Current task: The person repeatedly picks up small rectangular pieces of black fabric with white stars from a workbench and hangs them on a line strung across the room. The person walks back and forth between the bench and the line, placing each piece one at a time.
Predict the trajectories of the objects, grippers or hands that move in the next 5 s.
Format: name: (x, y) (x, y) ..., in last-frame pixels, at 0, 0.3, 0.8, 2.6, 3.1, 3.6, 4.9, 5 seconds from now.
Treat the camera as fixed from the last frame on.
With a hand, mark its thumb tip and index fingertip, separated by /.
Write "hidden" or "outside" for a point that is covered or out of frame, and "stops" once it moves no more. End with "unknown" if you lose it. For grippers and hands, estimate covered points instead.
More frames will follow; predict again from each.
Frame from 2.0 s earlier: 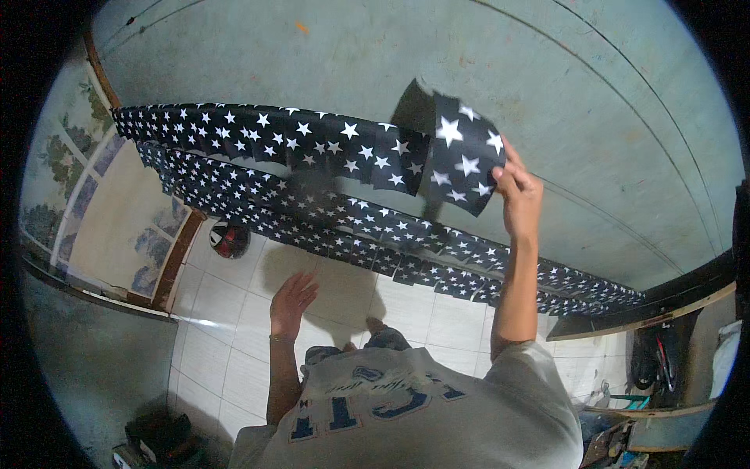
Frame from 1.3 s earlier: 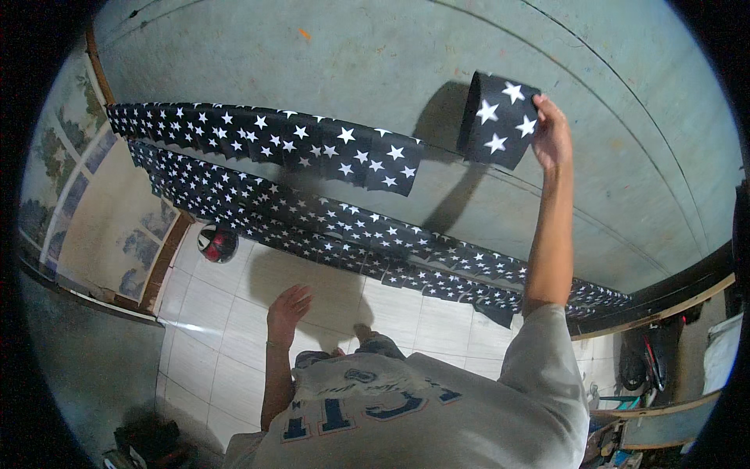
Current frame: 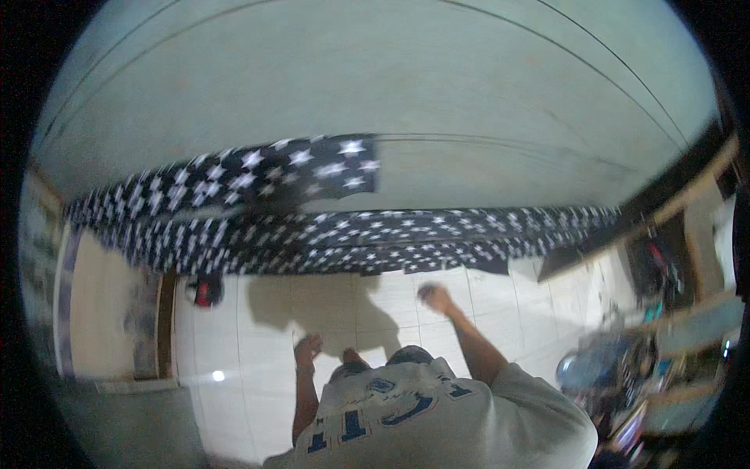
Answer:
black fabric piece with white stars: hidden hidden (645, 377) (654, 371) (682, 345) (693, 310) (645, 310) (643, 311)
black fabric piece with white stars: hidden hidden hidden hidden (658, 408) hidden (625, 380) (625, 379)
left hand: (308, 340)/(313, 336) (360, 350)/(359, 348) (515, 326)/(510, 330) (581, 324)/(576, 327) (617, 327)/(614, 329) (651, 323)/(648, 322) (643, 293)/(641, 297) (643, 294)/(641, 297)
right hand: (421, 294)/(422, 296) (474, 392)/(472, 396) (520, 426)/(517, 425) (617, 380)/(616, 378) (643, 366)/(642, 366) (654, 340)/(655, 339) (617, 383)/(618, 382) (618, 382)/(619, 381)

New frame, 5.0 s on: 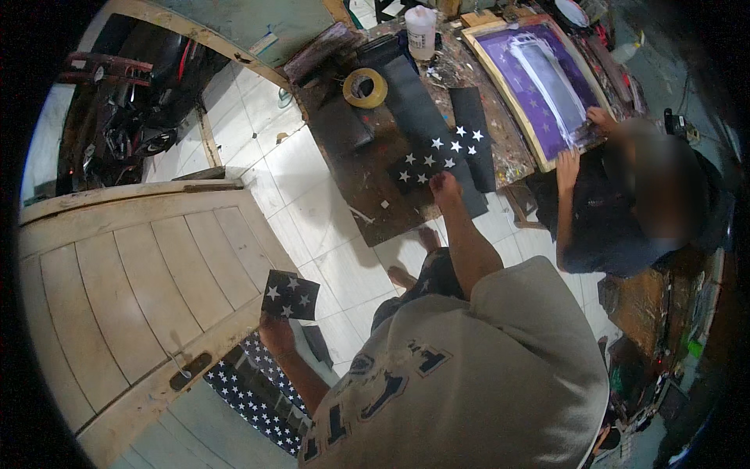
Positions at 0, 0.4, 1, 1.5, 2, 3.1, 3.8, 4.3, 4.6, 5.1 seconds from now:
black fabric piece with white stars: (291, 295) (295, 310) (322, 373) (385, 443) (430, 451) outside outside outside outside outside
black fabric piece with white stars: (439, 156) (441, 148) (322, 266) (336, 419) outside outside outside stops
left hand: (264, 313)/(269, 302) (272, 328)/(274, 318) (308, 402)/(307, 393) (391, 463)/(383, 461) (434, 467)/(428, 466) outside outside outside outside outside
right hand: (444, 172)/(442, 174) (434, 156)/(435, 159) (342, 269)/(344, 264) (326, 405)/(324, 402) outside outside outside outside outside outside

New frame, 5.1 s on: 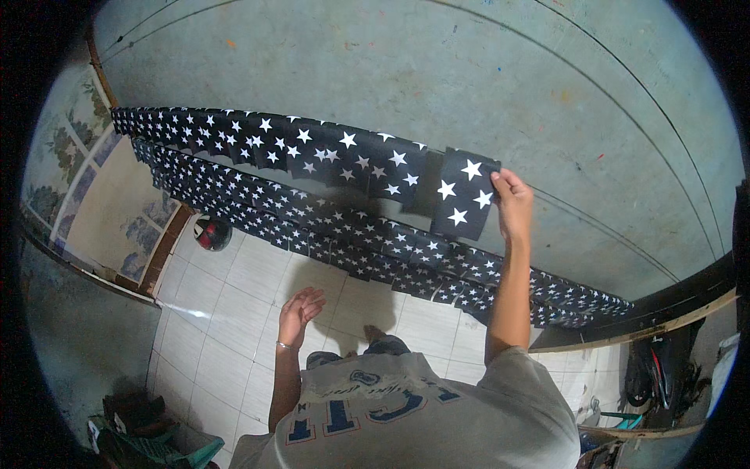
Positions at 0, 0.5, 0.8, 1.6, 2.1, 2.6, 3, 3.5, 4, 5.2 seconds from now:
black fabric piece with white stars: (465, 193) (446, 182) (448, 165) stops
black fabric piece with white stars: hidden hidden hidden outside outside outside outside outside outside (620, 434)
left hand: (302, 296)/(312, 288) (304, 305)/(313, 300) (324, 320)/(330, 317) (440, 366)/(434, 367) (511, 401)/(505, 402) (545, 401)/(541, 401) (565, 405)/(560, 406) (573, 398)/(569, 401) (573, 407)/(567, 406) (622, 422)/(618, 423)
right hand: (494, 176)/(489, 174) (471, 177)/(468, 174) (472, 263)/(465, 264) (478, 456)/(475, 454) outside outside outside outside outside outside

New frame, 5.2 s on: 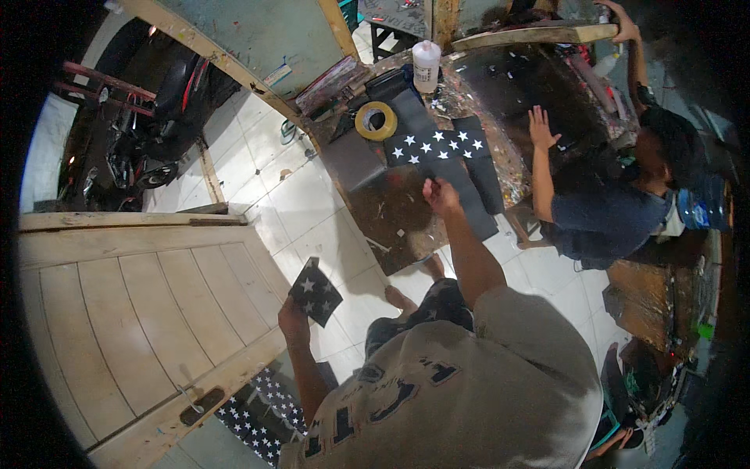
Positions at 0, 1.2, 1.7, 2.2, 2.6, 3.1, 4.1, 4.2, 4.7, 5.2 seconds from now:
black fabric piece with white stars: (315, 292) (341, 419) (396, 467) outside outside outside outside outside outside outside
black fabric piece with white stars: (437, 147) (329, 315) (327, 436) outside outside outside stops
left hand: (295, 298)/(301, 292) (336, 431)/(333, 423) outside/(398, 467) outside outside outside outside outside outside outside
right hand: (438, 178)/(431, 179) (332, 303)/(329, 295) (315, 431)/(314, 429) outside outside outside outside outside outside outside

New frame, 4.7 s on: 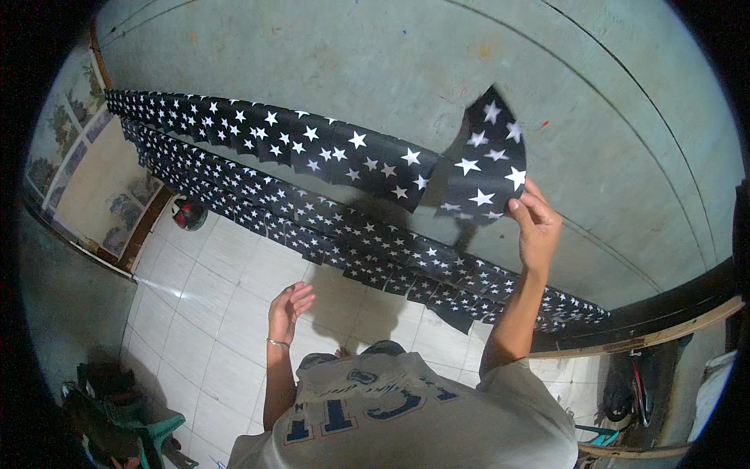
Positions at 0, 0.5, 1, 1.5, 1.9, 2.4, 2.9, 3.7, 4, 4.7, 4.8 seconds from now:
black fabric piece with white stars: (489, 158) (456, 204) (456, 191) (456, 191) hidden hidden hidden hidden hidden hidden hidden
left hand: (289, 289)/(303, 284) (298, 290)/(310, 286) (301, 296)/(311, 293) (382, 337)/(381, 340) (441, 370)/(437, 372) (494, 410)/(488, 409) (515, 402)/(511, 401) (546, 424)/(541, 423) (549, 434)/(543, 432) (552, 428)/(546, 428) (551, 428)/(545, 426)
right hand: (512, 198)/(513, 191) (488, 191)/(484, 191) (480, 220)/(477, 219) (432, 403)/(433, 402) (471, 455)/(466, 454) outside outside outside outside outside outside

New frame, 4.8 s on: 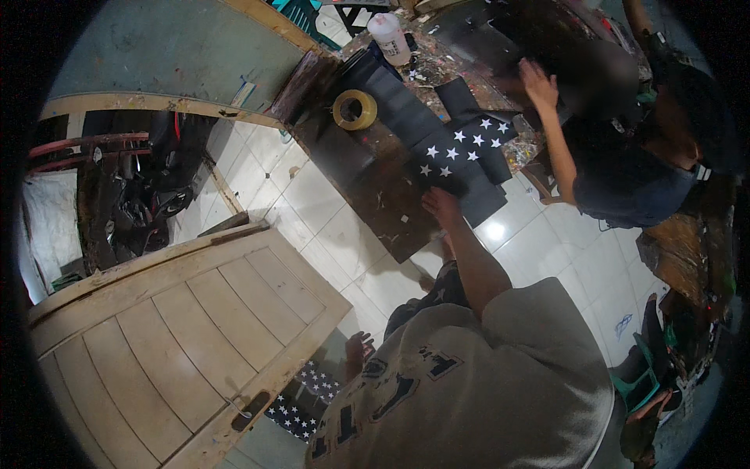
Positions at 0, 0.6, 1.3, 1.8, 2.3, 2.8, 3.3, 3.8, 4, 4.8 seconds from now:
black fabric piece with white stars: (462, 147) (450, 162) (407, 194) (392, 194) (385, 193) (361, 194) (322, 224) (315, 266) (308, 283) (360, 460)
plain black fabric piece: hidden hidden (453, 169) (453, 169) (453, 169) (443, 169) (490, 125) hidden hidden hidden
left hand: (359, 333)/(362, 329) (366, 291)/(370, 285) (409, 213)/(404, 206) (406, 209)/(401, 216) (384, 211)/(387, 216) (351, 220)/(359, 210) (294, 252)/(301, 235) (294, 292)/(301, 278) (291, 311)/(297, 297) (358, 464)/(355, 450)
right hand: (435, 187)/(431, 186) (419, 183)/(415, 189) (393, 208)/(373, 206) (358, 218)/(344, 220) (439, 182)/(436, 178) (449, 183)/(451, 174) (491, 97)/(487, 77) (460, 151)/(474, 142) (433, 173)/(441, 162) (343, 447)/(346, 446)

